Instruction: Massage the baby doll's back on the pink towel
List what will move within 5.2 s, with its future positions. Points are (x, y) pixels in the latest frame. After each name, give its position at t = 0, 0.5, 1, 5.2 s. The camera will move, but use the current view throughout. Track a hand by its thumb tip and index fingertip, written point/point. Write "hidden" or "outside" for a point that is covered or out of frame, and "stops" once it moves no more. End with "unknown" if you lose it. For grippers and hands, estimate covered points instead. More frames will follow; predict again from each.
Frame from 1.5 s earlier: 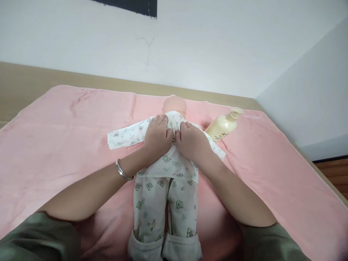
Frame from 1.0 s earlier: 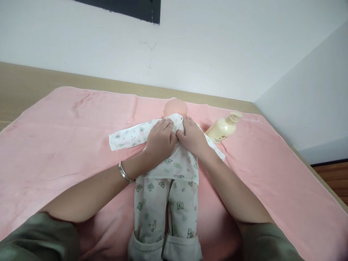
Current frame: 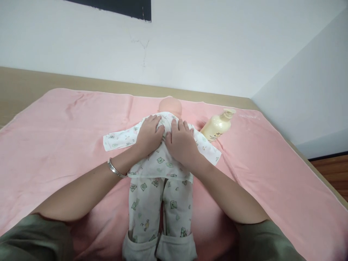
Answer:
left hand: (160, 124)/(163, 119) (162, 129)/(165, 121) (162, 126)/(162, 118) (206, 118)/(206, 102)
right hand: (168, 132)/(173, 120) (173, 126)/(175, 118) (173, 126)/(180, 107) unknown

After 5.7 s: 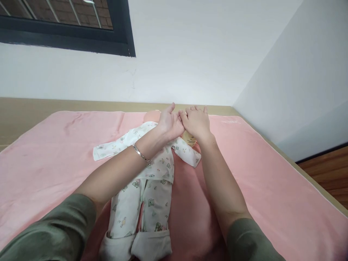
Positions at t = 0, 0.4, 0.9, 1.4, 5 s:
left hand: (176, 102)/(192, 108) (154, 103)/(158, 107) (100, 90)/(117, 100) (128, 107)/(138, 107) (103, 123)/(152, 118)
right hand: (182, 110)/(185, 112) (186, 111)/(186, 122) (187, 114)/(187, 121) (180, 111)/(182, 105) (89, 171)/(95, 114)

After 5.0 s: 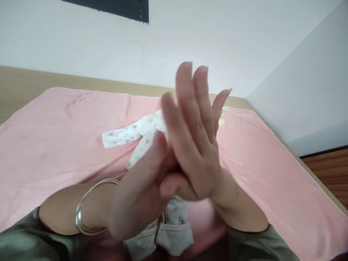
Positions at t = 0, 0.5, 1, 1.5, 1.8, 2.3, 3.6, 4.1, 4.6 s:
baby doll in white patterned pajamas: (152, 138) (161, 161) (160, 162) (160, 162) stops
left hand: (153, 116)/(202, 111) (156, 115)/(162, 112) (156, 121)/(163, 117) (155, 122)/(162, 117) (154, 121)/(162, 116) (155, 121)/(162, 117) (158, 122)/(159, 116) (164, 128)/(163, 116) (164, 130)/(165, 118)
right hand: (126, 176)/(135, 101) (159, 133)/(156, 120) (159, 136)/(161, 121) (159, 133)/(160, 119) (165, 122)/(166, 111) (162, 127)/(159, 117) (169, 124)/(175, 115) (172, 117)/(174, 118) (172, 121)/(172, 120)

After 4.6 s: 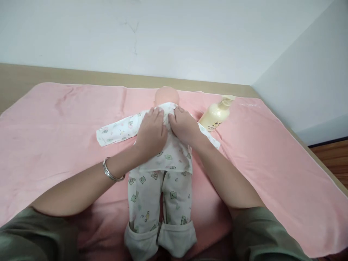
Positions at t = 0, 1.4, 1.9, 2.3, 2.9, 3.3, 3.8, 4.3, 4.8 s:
left hand: (163, 124)/(163, 112) (163, 122)/(165, 111) (158, 114)/(160, 107) (161, 120)/(164, 115) (163, 122)/(164, 114) (161, 118)/(163, 113) (159, 114)/(161, 115) (160, 117)/(161, 109) (161, 118)/(162, 110)
right hand: (171, 114)/(171, 114) (170, 115)/(171, 111) (167, 119)/(171, 111) (169, 116)/(172, 112) (169, 115)/(174, 109) (167, 122)/(167, 113) (164, 123)/(168, 111) (167, 119)/(172, 109) (168, 115)/(173, 107)

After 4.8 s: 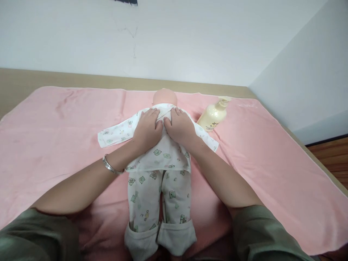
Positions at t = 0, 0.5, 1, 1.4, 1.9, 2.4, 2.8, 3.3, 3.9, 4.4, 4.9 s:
left hand: (160, 120)/(161, 111) (159, 120)/(160, 110) (159, 120)/(159, 110) (157, 119)/(159, 111) (158, 121)/(160, 112) (160, 123)/(161, 117) (160, 119)/(161, 120) (157, 115)/(160, 117) (158, 119)/(161, 112) (158, 119)/(159, 110) (161, 123)/(162, 112)
right hand: (167, 116)/(172, 108) (166, 117)/(172, 109) (167, 117)/(171, 110) (162, 125)/(166, 112) (166, 120)/(171, 111) (167, 116)/(171, 111) (168, 117)/(168, 117) (166, 121)/(167, 116) (165, 121)/(168, 111) stops

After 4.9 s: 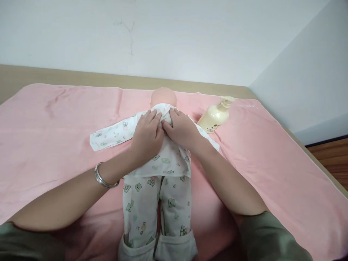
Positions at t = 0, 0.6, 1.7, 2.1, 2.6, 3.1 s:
left hand: (159, 124)/(160, 113) (159, 123)/(161, 114) (162, 126)/(163, 117) (156, 118)/(159, 119) (153, 117)/(158, 114) (152, 118)/(158, 112)
right hand: (164, 120)/(168, 112) (168, 114)/(172, 115) (171, 115)/(174, 114) (165, 124)/(162, 119) (160, 127)/(162, 113) (164, 118)/(161, 105)

